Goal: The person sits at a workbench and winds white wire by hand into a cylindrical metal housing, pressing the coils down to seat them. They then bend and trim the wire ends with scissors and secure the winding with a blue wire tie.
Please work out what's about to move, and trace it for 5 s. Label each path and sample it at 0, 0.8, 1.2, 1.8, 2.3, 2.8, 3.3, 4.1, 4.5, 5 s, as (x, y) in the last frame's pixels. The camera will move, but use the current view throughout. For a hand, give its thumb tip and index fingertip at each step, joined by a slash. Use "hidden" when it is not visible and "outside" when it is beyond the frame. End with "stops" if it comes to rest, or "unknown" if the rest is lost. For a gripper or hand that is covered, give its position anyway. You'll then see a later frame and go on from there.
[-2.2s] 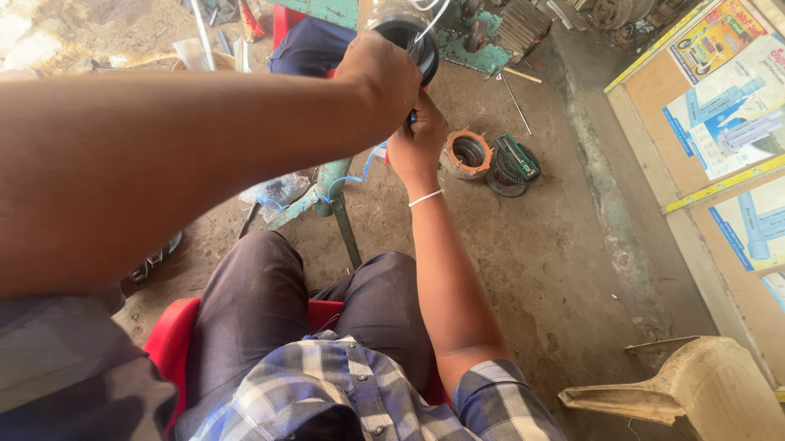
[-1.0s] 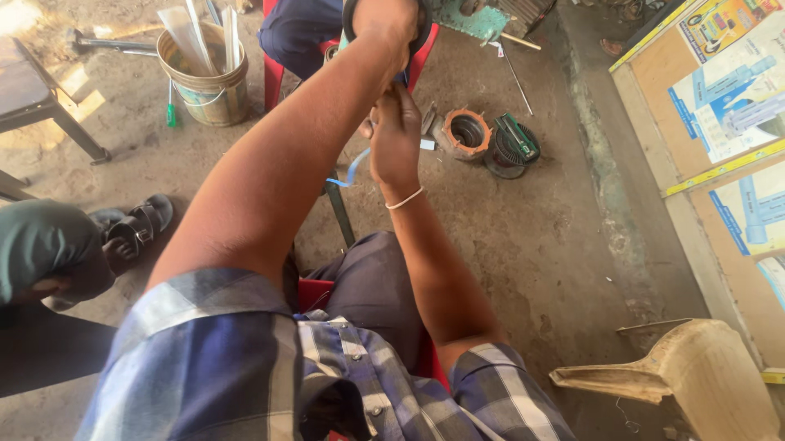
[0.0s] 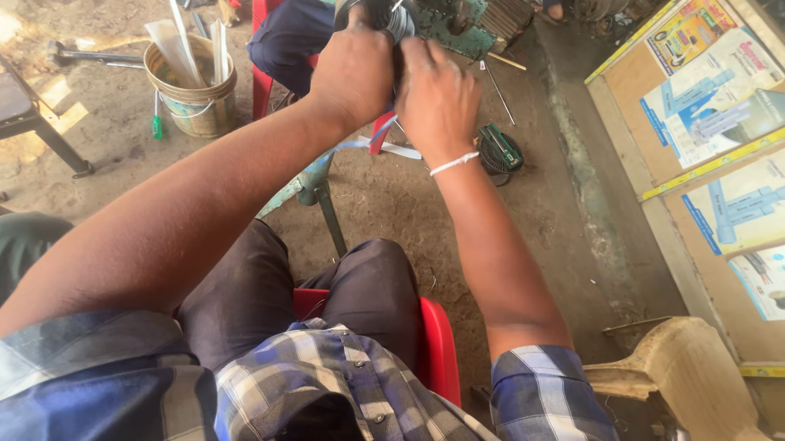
cylindrical metal housing with white wire winding: (375, 17) outside (376, 12) outside outside outside outside (398, 22) (383, 21) (361, 11)
blue plastic tie strip: (374, 140) (366, 144) (396, 106) (414, 49) (428, 43) (399, 84) (392, 86) (340, 114) stops
left hand: (378, 55)/(377, 52) (379, 46)/(374, 49) (377, 93)/(381, 81) (398, 76)/(401, 55) (389, 105)/(400, 72) (379, 96)/(385, 72) (376, 94)/(382, 66) (392, 65)/(387, 51) (393, 47)/(379, 46) (384, 53)/(379, 30)
right hand: (410, 69)/(410, 57) (406, 47)/(403, 30) (401, 39)/(411, 36) (411, 50)/(416, 37) (414, 41)/(426, 34) (405, 52)/(427, 51) (405, 24)/(428, 48) (361, 226)/(371, 196) (355, 243)/(359, 212) (355, 246)/(359, 215)

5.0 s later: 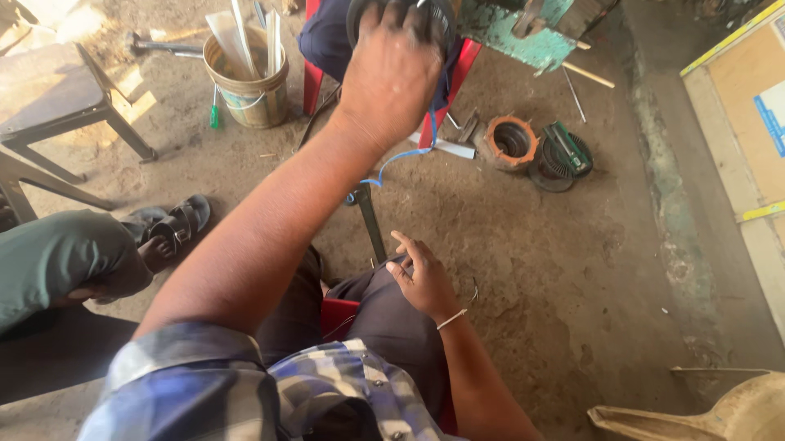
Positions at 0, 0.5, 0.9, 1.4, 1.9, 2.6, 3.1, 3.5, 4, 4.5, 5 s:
cylindrical metal housing with white wire winding: (405, 17) (386, 12) outside (353, 14) stops
green-cased mobile phone: hidden hidden hidden hidden (282, 363) (406, 402) outside (382, 423) (361, 401) (352, 409) (350, 422)
left hand: (431, 62)/(428, 34) (385, 52)/(377, 50) (386, 71)/(389, 31) (296, 252)/(300, 221) (298, 248)/(294, 226) (304, 252)/(298, 236) (303, 257)/(300, 244) (304, 268)/(302, 252) (304, 270)/(303, 253) (306, 276)/(305, 258) (307, 277)/(306, 257)
right hand: (389, 265)/(396, 233) (386, 270)/(387, 240) (388, 272)/(387, 250) (344, 440)/(307, 425) outside outside/(356, 431) outside outside outside/(331, 417) outside/(318, 417) outside/(319, 428)

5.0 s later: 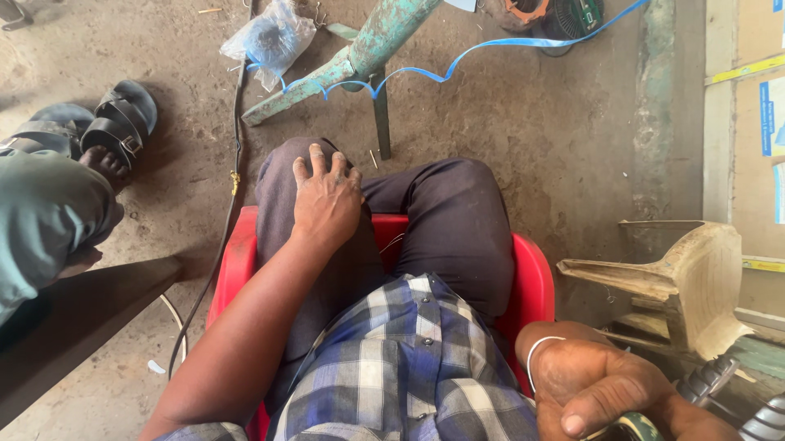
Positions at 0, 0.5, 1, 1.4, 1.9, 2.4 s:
green-cased mobile phone: (634, 429) (595, 430) (559, 432) (534, 432) (615, 406) (688, 382)
left hand: (360, 198)/(352, 174) (351, 185)/(342, 163) (348, 178)/(342, 162) (450, 118)/(470, 97) (694, 389)/(728, 375) unknown
right hand: outside/(605, 440) outside outside outside outside (756, 374)/outside

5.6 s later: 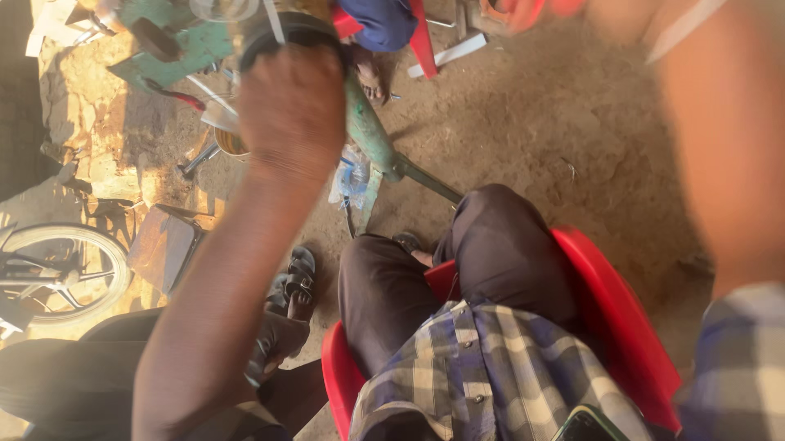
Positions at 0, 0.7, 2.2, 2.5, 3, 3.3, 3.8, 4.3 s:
cylindrical metal housing with white wire winding: (288, 31) (298, 57) (296, 46) (297, 52) (301, 58) (290, 93) stops
blue plastic tie strip: (347, 178) (301, 161) (306, 159) (301, 161) (307, 163) (284, 135) (371, 171) (422, 226)
red-handled scissors: (521, 10) (388, 218) (339, 154) (326, 135) (330, 140) (432, 236) (534, 296) (536, 324)
left hand: (317, 59)/(305, 98) (276, 86)/(289, 60) (289, 70)/(280, 65) (287, 85)/(283, 66) (283, 85)/(291, 65) (266, 144)/(286, 125) (367, 175)/(371, 166) (424, 227)/(437, 226)
right hand: (515, 6)/(507, 20) (411, 228)/(384, 234) (389, 165)/(334, 203) (375, 143)/(317, 181) (372, 158)/(329, 186) (447, 259)/(440, 263) (560, 304)/(566, 305) (477, 297)/(471, 235)

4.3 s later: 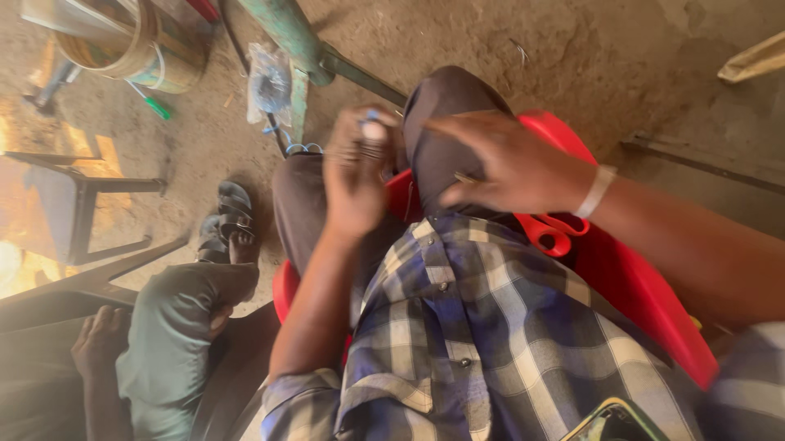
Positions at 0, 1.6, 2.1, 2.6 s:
blue plastic tie strip: (372, 118) (242, 155) (285, 127) (267, 193)
left hand: (374, 120)/(391, 117) outside (300, 124)/(318, 97) (234, 186)/(259, 172)
right hand: (450, 201)/(437, 123) (192, 21)/(203, 67) (321, 136)/(318, 125) (394, 184)/(377, 175)

